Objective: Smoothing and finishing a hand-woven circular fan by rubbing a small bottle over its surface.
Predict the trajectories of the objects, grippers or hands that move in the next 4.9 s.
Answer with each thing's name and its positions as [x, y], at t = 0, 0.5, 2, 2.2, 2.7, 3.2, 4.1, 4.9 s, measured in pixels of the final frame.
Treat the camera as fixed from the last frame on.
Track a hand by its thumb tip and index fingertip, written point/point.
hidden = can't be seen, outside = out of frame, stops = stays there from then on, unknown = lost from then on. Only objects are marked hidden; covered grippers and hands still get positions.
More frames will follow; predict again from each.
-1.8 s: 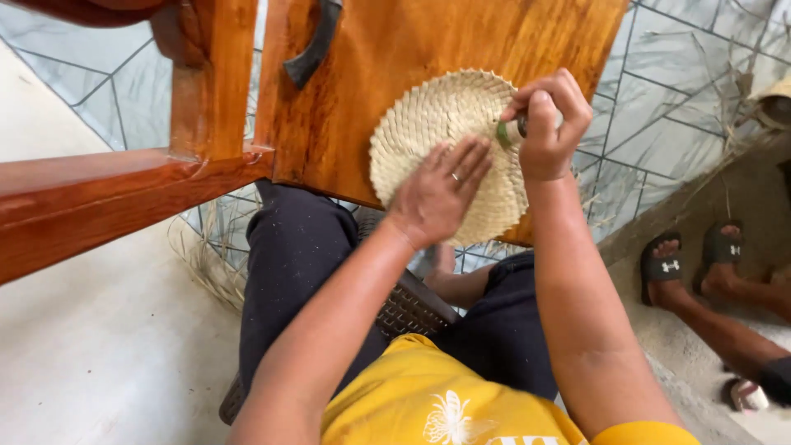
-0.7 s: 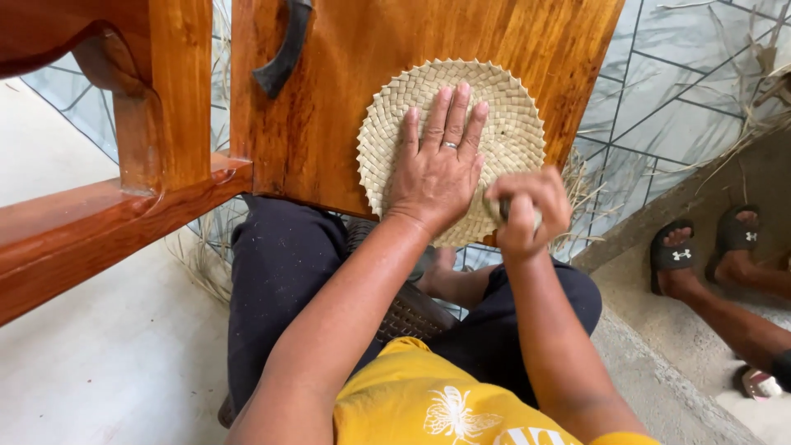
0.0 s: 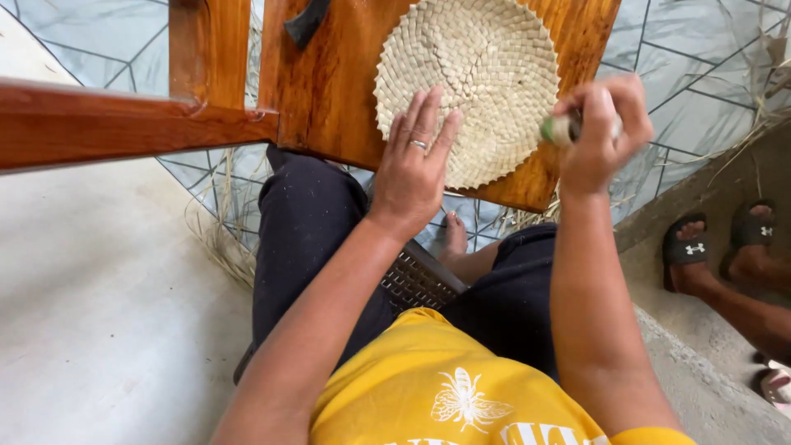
round woven straw fan: [467, 89] [471, 92] [484, 99] [482, 100] [482, 101] [481, 101] [486, 94] [502, 77]
small brown bottle with white cap and green label: [571, 129] [496, 237] [494, 182] [496, 100] [493, 161] [499, 152] [515, 110] [514, 110]
left hand: [434, 148]/[460, 111] [448, 167]/[441, 120] [468, 128]/[447, 76] [467, 130]/[447, 80] [466, 131]/[446, 79] [466, 130]/[446, 77] [457, 54]/[460, 45] outside/[440, 13]
right hand: [597, 92]/[574, 105] [485, 200]/[487, 187] [514, 169]/[481, 169] [512, 74]/[484, 91] [504, 151]/[483, 158] [506, 135]/[485, 139] [527, 88]/[500, 92] [526, 86]/[498, 93]

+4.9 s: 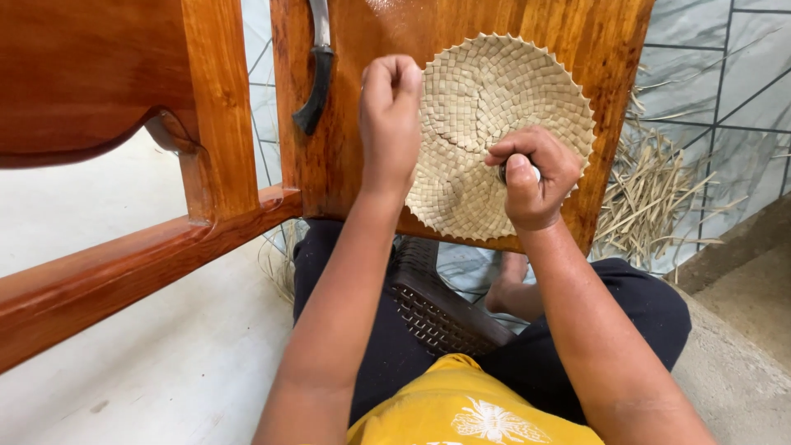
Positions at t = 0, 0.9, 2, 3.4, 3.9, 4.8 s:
round woven straw fan: [494, 137] [497, 138] [499, 164] [499, 156] [493, 159] [475, 155]
small brown bottle with white cap and green label: [510, 172] [512, 242] [479, 136] [493, 155] stops
left hand: [415, 74]/[418, 89] [490, 169]/[469, 125] [502, 207]/[467, 116] [490, 205]/[465, 113] [442, 109]/[444, 123] [483, 199]/[462, 235]
right hand: [516, 150]/[494, 152] [514, 226]/[494, 225] [495, 105]/[476, 107] [517, 133]/[496, 130] [533, 137]/[511, 129] [523, 137]/[502, 131]

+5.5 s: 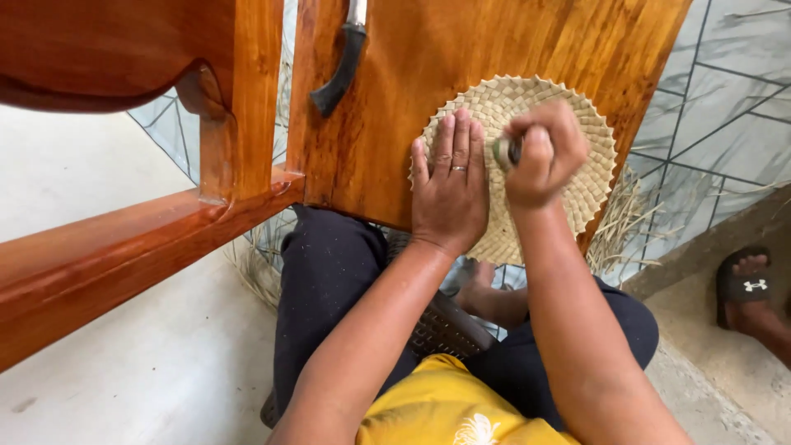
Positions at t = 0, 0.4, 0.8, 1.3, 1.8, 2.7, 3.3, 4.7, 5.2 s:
small brown bottle with white cap and green label: [510, 151] [509, 191] [518, 175] [525, 118] [521, 158] [525, 247] [534, 247] [561, 240] [580, 191]
left hand: [479, 168]/[478, 124] [477, 170]/[476, 122] [476, 169]/[474, 123] [480, 167]/[475, 124] [484, 164]/[477, 124] [508, 176]/[512, 133] [507, 177]/[513, 131] [533, 196]/[524, 145] [541, 193]/[531, 143]
right hand: [534, 128]/[510, 128] [526, 168]/[501, 168] [538, 154]/[512, 157] [551, 84]/[523, 88] [554, 136]/[523, 138] [542, 248]/[519, 232] [552, 245]/[529, 233] [585, 225]/[563, 219] [608, 171]/[578, 176]

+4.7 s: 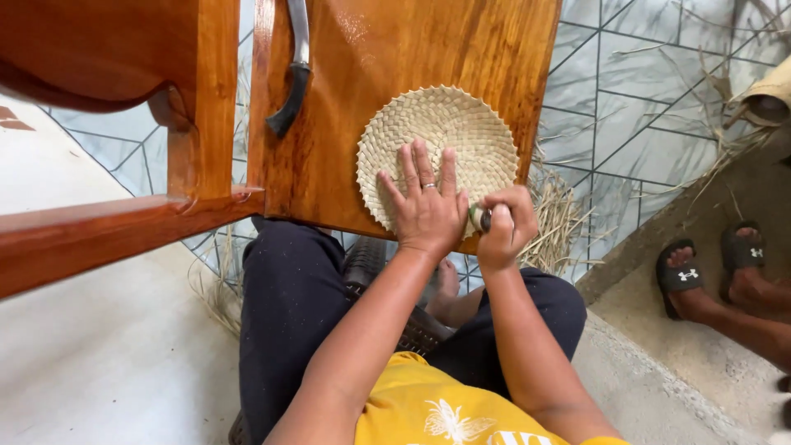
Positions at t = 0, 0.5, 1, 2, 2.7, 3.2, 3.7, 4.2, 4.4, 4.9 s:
round woven straw fan: [438, 163] [438, 162] [437, 162] [445, 156] [447, 148] [450, 151] [452, 151] [447, 150] [454, 151] [442, 166]
small brown bottle with white cap and green label: [484, 219] [492, 176] [495, 165] [486, 215] [492, 185] [491, 212] [494, 199] [506, 153] [504, 181] [490, 198]
left hand: [465, 191]/[450, 148] [469, 187]/[453, 145] [468, 191]/[452, 147] [465, 195]/[451, 158] [467, 191]/[452, 155] [469, 193]/[455, 154] [471, 193]/[457, 156] [467, 195]/[455, 156] [471, 192]/[460, 155] [463, 202]/[460, 168]
right hand: [501, 203]/[484, 202] [509, 158]/[489, 165] [508, 145]/[493, 148] [493, 200]/[480, 195] [495, 167]/[478, 170] [497, 196]/[482, 195] [499, 179]/[484, 178] [506, 133]/[491, 139] [506, 164]/[490, 168] [493, 178]/[480, 175]

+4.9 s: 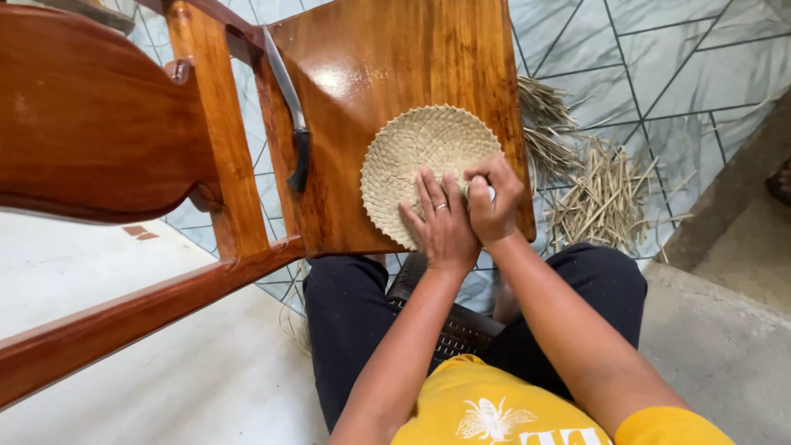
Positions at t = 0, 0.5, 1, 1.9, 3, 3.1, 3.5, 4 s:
round woven straw fan: [433, 178] [435, 177] [434, 177] [431, 175] [412, 165] [419, 165] [420, 170] [426, 168]
small brown bottle with white cap and green label: [480, 194] [461, 120] [460, 116] [474, 202] [459, 148] [463, 179] [452, 119] [460, 135]
left hand: [463, 204]/[449, 174] [473, 206]/[459, 174] [475, 206]/[463, 173] [463, 196]/[445, 161] [434, 203]/[437, 162] [448, 196]/[436, 158] [458, 195]/[443, 161] [462, 197]/[447, 160]
right hand: [476, 176]/[465, 176] [450, 103]/[442, 109] [460, 97]/[447, 111] [474, 187]/[463, 187] [453, 130]/[445, 136] [462, 161]/[451, 164] [444, 102]/[436, 110] [451, 120]/[447, 130]

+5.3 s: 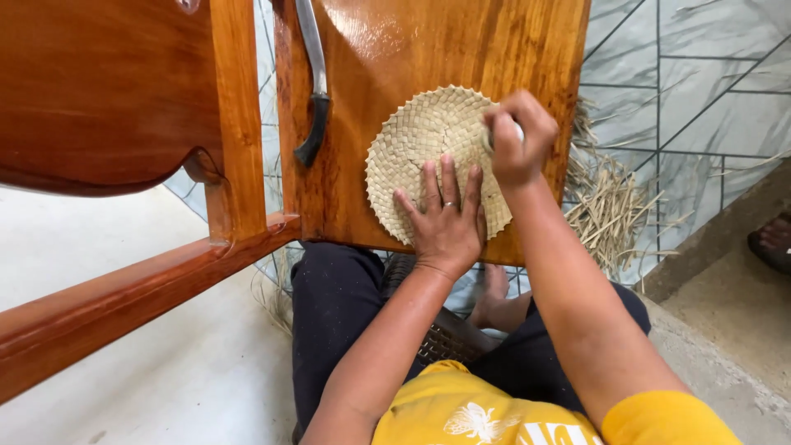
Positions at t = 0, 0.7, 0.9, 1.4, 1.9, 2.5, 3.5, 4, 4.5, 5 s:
round woven straw fan: [446, 168] [459, 170] [459, 173] [458, 173] [459, 173] stops
small brown bottle with white cap and green label: [502, 136] [540, 62] [540, 62] [540, 62] [540, 62] [540, 62] [540, 62] [540, 62] [540, 149] [533, 162]
left hand: [481, 203]/[479, 166] [484, 214]/[492, 175] [478, 219]/[494, 185] [512, 194]/[513, 149] [513, 193]/[512, 148] [514, 193]/[513, 148] [511, 196]/[522, 170] [515, 200]/[525, 162] [521, 198]/[499, 143] [521, 207]/[504, 145]
right hand: [498, 115]/[485, 124] [591, 104]/[589, 109] [557, 176]/[557, 167] [545, 170]/[544, 164] [543, 176]/[542, 165] [546, 173]/[544, 170] [547, 179]/[547, 176] [560, 90]/[618, 29] [543, 127]/[523, 136] [522, 138]/[508, 153]

